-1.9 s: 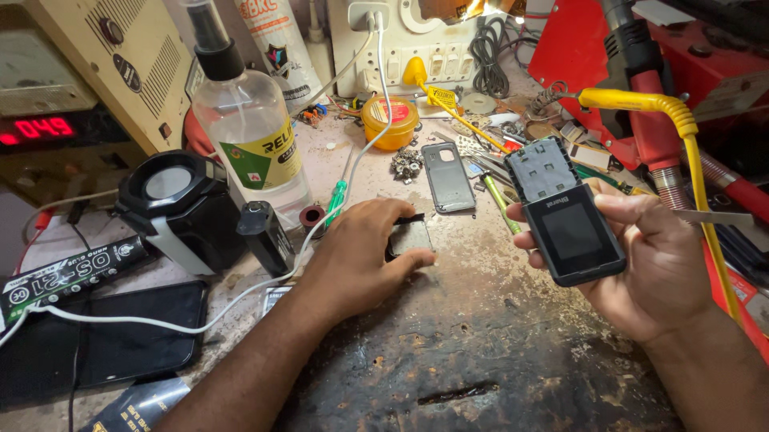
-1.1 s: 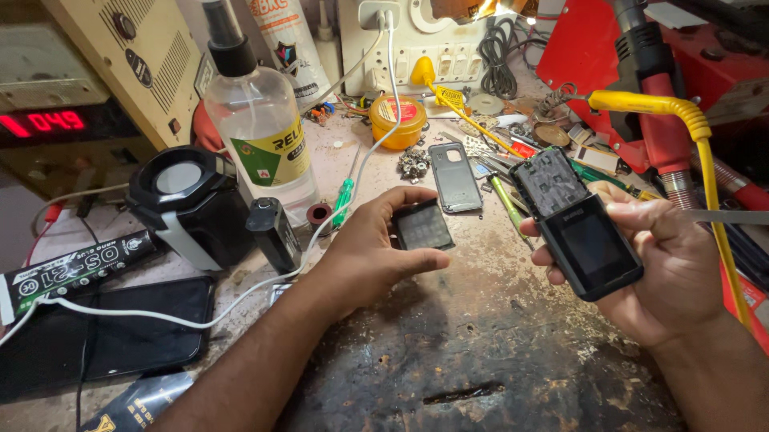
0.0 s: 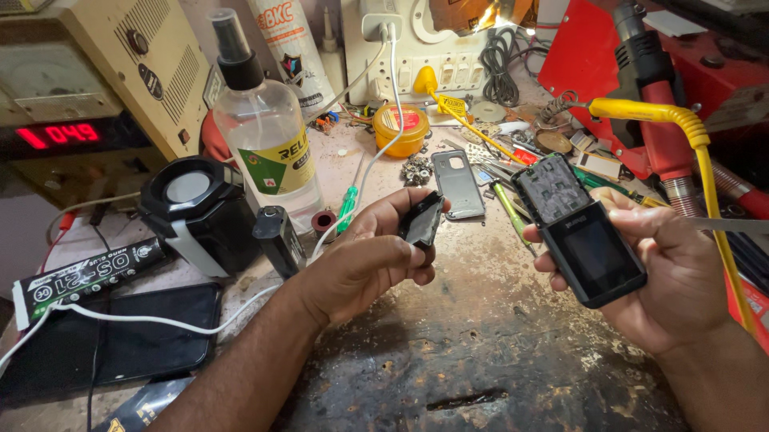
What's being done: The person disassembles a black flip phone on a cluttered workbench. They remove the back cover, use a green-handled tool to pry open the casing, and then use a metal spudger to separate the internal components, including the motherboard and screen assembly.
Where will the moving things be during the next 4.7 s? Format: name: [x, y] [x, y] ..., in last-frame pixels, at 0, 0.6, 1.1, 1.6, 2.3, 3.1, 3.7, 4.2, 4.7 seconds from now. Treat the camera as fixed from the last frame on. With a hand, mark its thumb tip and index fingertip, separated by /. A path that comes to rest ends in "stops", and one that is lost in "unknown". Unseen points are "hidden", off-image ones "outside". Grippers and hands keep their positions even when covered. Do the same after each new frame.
black phone with screen and circuit board: [579, 232] [573, 232] [516, 272] [503, 252] [497, 234] [474, 230] [487, 243] [479, 264] [481, 258]
small black keypad cover: [422, 223] [416, 242] stops
metal tweezers pry tool: [727, 224] [726, 226] [640, 258] [649, 245] [614, 249] [614, 264] [617, 264] [629, 264] [614, 256]
left hand: [415, 249]/[445, 199] [428, 211]/[415, 170] [459, 229]/[478, 246] [468, 258]/[488, 230] [478, 248]/[478, 231] [449, 236]/[448, 230] [501, 303]/[460, 217] [500, 246]/[491, 231] [476, 237]/[475, 221]
right hand: [629, 213]/[553, 202] [619, 215]/[555, 198] [550, 238]/[536, 257] [576, 204]/[545, 204] [549, 229]/[552, 225] [546, 229]/[533, 222] [546, 225]/[534, 226] [579, 215]/[536, 189] [559, 227]/[555, 215]

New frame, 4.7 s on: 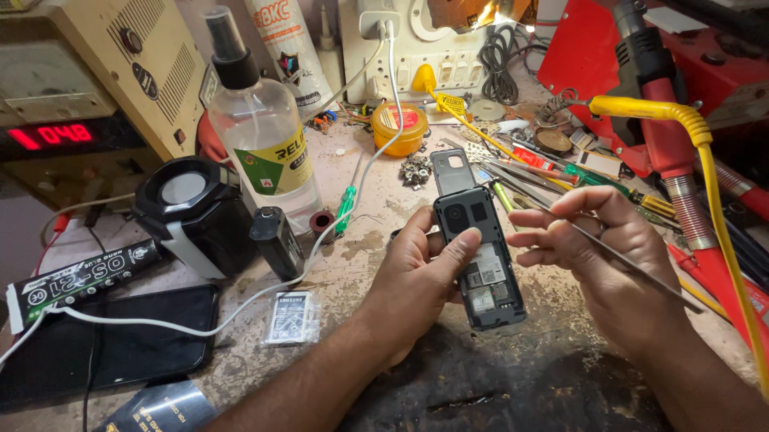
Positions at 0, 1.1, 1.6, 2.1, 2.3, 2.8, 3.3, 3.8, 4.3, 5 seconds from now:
black phone with screen and circuit board: [479, 257] [485, 283] [481, 295] [474, 291] [475, 292] [473, 293] [487, 288] [478, 252] [479, 257] [483, 260]
metal tweezers pry tool: [613, 254] [642, 232] [652, 226] [642, 225] [640, 225] [635, 225] [641, 224] [652, 241] [608, 285] [620, 320]
left hand: [474, 236]/[473, 220] [507, 282]/[500, 225] [486, 255]/[539, 263] [458, 235]/[521, 260] [460, 234]/[522, 260] [461, 234]/[522, 255] [490, 260]/[508, 233] [510, 281]/[467, 224] [510, 285]/[457, 231] [522, 288]/[468, 244]
right hand: [557, 225]/[553, 213] [570, 237]/[579, 227] [581, 226]/[593, 215] [580, 227]/[586, 215] [579, 228]/[585, 216] [572, 229]/[575, 217] [578, 227]/[581, 215] [578, 236]/[600, 236] [529, 250]/[556, 248] [530, 254]/[568, 259]

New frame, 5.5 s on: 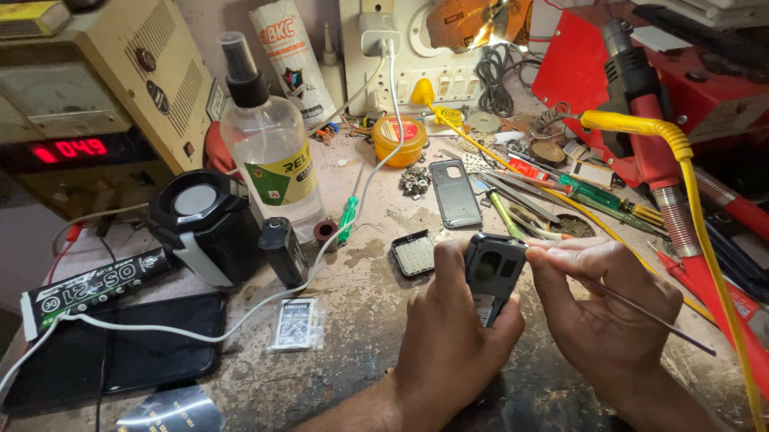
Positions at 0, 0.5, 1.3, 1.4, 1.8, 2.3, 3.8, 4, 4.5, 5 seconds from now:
black phone with screen and circuit board: [493, 274] [489, 272] [498, 277] [498, 277] [505, 286] [511, 280] [488, 306] [489, 316] [572, 253] [527, 245]
dark grey phone rear housing frame: hidden hidden hidden hidden hidden hidden [459, 284] [454, 284] [406, 237] [380, 244]
metal tweezers pry tool: [622, 300] [618, 234] [620, 304] [614, 315] [605, 308] [621, 261] [560, 280] [574, 295] [671, 256] [642, 268]
left hand: [518, 300]/[472, 251] [501, 304]/[456, 238] [498, 313]/[470, 242] [500, 313]/[470, 240] [503, 318]/[486, 256] [490, 312]/[493, 240] [447, 233]/[492, 254] [445, 226]/[493, 250] [388, 180]/[400, 218] [371, 219]/[355, 224]
right hand: [534, 256]/[558, 259] [563, 244]/[564, 244] [531, 264]/[556, 265] [527, 269]/[555, 272] [520, 263]/[544, 265] [543, 257]/[554, 252] [509, 307]/[520, 246] [524, 311]/[525, 265] [621, 248]/[633, 219] [575, 264]/[610, 237]

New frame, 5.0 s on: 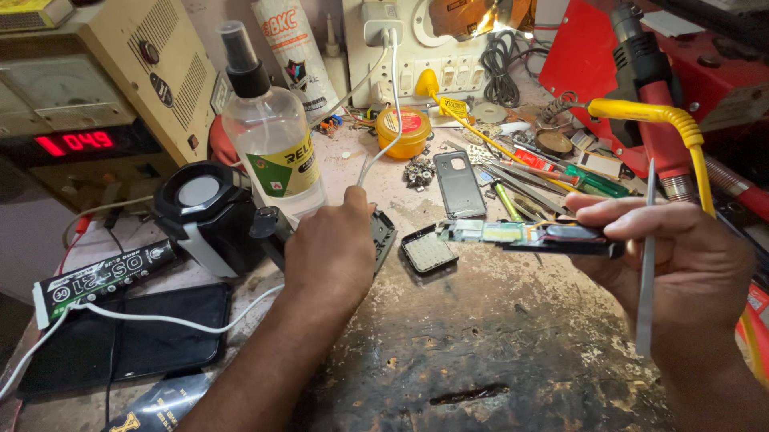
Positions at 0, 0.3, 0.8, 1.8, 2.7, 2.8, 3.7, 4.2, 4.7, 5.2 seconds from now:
black phone with screen and circuit board: [529, 236] [522, 247] [501, 245] [487, 253] [479, 249] [474, 250] [478, 244] [479, 249] [479, 241] [480, 239]
dark grey phone rear housing frame: [380, 236] [369, 246] [351, 262] stops
metal tweezers pry tool: [648, 259] [638, 269] [603, 243] [600, 276] [561, 283] [556, 289] [592, 252] [587, 238] [616, 233] [586, 256]
left hand: [370, 210]/[355, 216] [373, 224]/[372, 207] [483, 264]/[487, 221] [493, 254]/[496, 224] [486, 256]/[483, 236] [481, 254]/[479, 231] [480, 259]/[484, 239] [480, 266]/[486, 243] [470, 259]/[463, 201] [470, 250]/[471, 200]
right hand: [578, 255]/[614, 227] [569, 280]/[606, 242] [569, 238]/[577, 203] [548, 244]/[529, 223] [518, 266]/[505, 228] [514, 266]/[498, 229] [532, 249]/[535, 234] [530, 244]/[535, 235] [553, 241]/[564, 228] [522, 271]/[531, 251]

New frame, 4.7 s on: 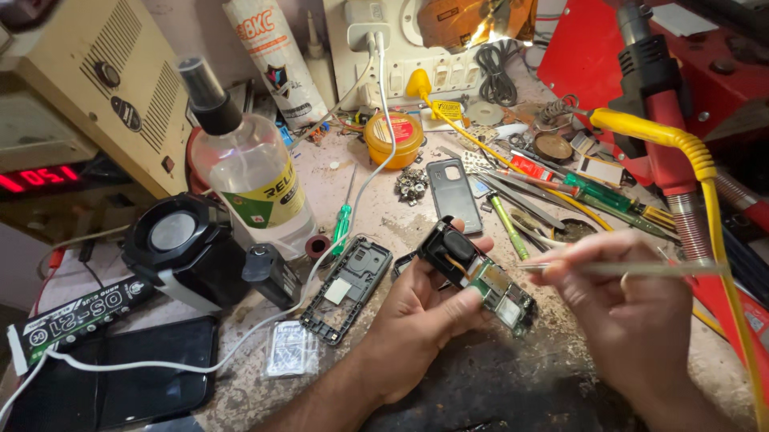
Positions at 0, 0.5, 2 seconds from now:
metal tweezers pry tool: [622, 268] [590, 293] [586, 307]
right hand: [555, 274]/[567, 260] [523, 305]/[532, 287] [518, 310]/[528, 284]

